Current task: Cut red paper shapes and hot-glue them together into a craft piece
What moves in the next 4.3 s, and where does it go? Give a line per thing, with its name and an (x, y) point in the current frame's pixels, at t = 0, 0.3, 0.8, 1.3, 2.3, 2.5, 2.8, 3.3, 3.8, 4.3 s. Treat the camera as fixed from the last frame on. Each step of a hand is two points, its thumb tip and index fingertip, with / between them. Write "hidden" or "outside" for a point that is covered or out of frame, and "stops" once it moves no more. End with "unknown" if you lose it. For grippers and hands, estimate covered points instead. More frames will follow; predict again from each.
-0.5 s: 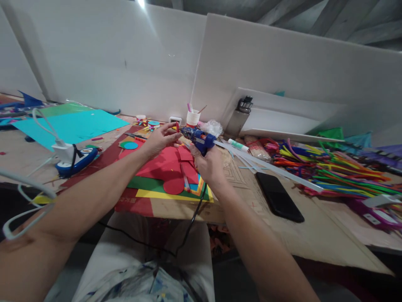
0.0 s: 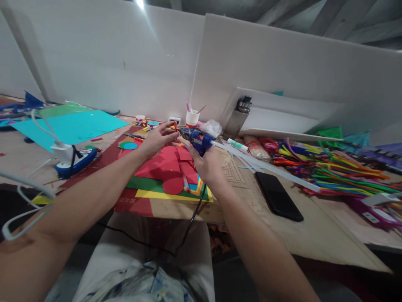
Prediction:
blue hot glue gun: (199, 139) (206, 138) (216, 136) (218, 135) (215, 135) (214, 134) (221, 133) (219, 134) (212, 135) (210, 135)
red paper circle: (176, 126) (177, 127) (191, 142) (191, 151) (187, 151) (186, 152) (189, 148) (191, 140) (194, 144) (193, 144)
left hand: (182, 134)/(178, 124) (183, 135)/(180, 125) (195, 150)/(192, 136) (191, 147)/(192, 156) (195, 143)/(194, 145) (195, 141)/(193, 146) (186, 131)/(198, 147) (193, 143)/(192, 136) (195, 154)/(196, 138) (195, 149)/(196, 139)

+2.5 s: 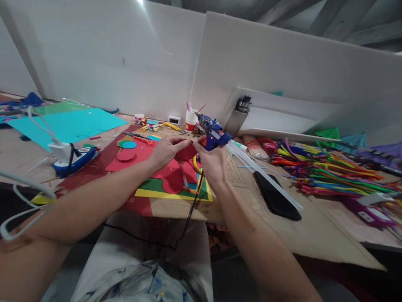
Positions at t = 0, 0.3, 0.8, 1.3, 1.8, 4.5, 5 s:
red paper circle: (186, 151) (189, 147) (191, 139) (193, 144) (193, 143) (178, 129) (179, 130)
left hand: (195, 140)/(192, 145) (186, 130)/(198, 146) (193, 142)/(192, 135) (194, 154)/(196, 137) (195, 148)/(196, 138) (183, 136)/(180, 123) (184, 138)/(182, 124)

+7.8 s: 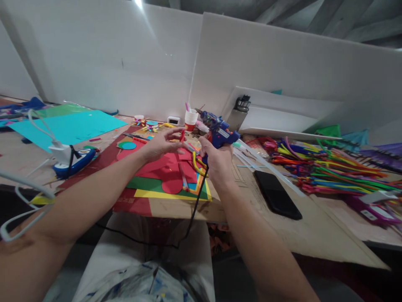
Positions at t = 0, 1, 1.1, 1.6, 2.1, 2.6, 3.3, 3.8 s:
blue hot glue gun: (219, 131) (209, 134) (209, 134) (207, 134) (212, 134) (211, 134) (207, 136) (207, 137)
red paper circle: (183, 136) (186, 151) (185, 151) (186, 152) (187, 149) (187, 142) (191, 143) (191, 144)
left hand: (185, 144)/(187, 130) (190, 142)/(187, 145) (190, 142)/(186, 145) (193, 142)/(190, 147) (184, 130)/(194, 149) (189, 143)/(186, 141) (193, 148)/(193, 137) (194, 148)/(196, 139)
right hand: (200, 135)/(202, 139) (192, 140)/(195, 142) (191, 140)/(195, 142) (191, 141)/(194, 142) (194, 139)/(197, 140) (195, 135)/(199, 142) (191, 140)/(197, 144) (191, 140)/(196, 143)

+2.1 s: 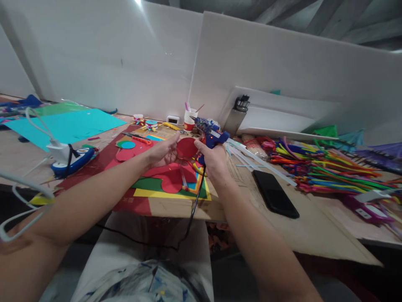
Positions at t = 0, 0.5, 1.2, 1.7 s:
left hand: (183, 130)/(194, 149) (189, 143)/(186, 141) (193, 148)/(193, 137) (194, 148)/(196, 139)

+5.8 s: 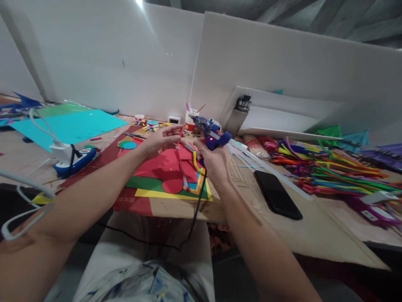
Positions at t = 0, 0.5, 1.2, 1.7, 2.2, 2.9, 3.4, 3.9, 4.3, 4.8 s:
red paper circle: (182, 132) (183, 151) (187, 151) (187, 147) (188, 147) (190, 143) (196, 151) (191, 152) (190, 152) (189, 140)
left hand: (183, 137)/(185, 129) (185, 152)/(193, 152) (184, 149)/(195, 147) (191, 140)/(190, 143) (191, 140)/(191, 147) (196, 149)/(197, 148) (193, 141)/(190, 148) (192, 137)/(190, 154) (191, 138)/(189, 153) (190, 144)/(187, 137)

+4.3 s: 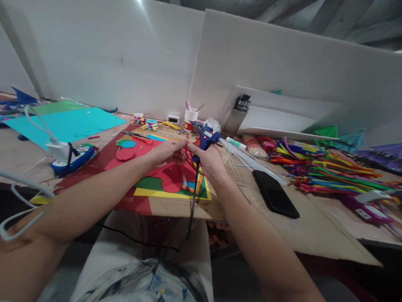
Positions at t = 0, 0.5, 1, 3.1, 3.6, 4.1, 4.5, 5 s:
red paper circle: (189, 151) (188, 139) (190, 139) (190, 144) stops
left hand: (190, 137)/(188, 153) (189, 143)/(186, 137) (190, 143)/(191, 132) (193, 147)/(196, 133) (191, 148)/(191, 134) (189, 136)/(183, 145) (192, 146)/(189, 146) (193, 147)/(190, 146)
right hand: (188, 142)/(193, 141) (194, 139)/(202, 143) (192, 137)/(201, 145) (188, 142)/(194, 144) (192, 141)/(198, 145) stops

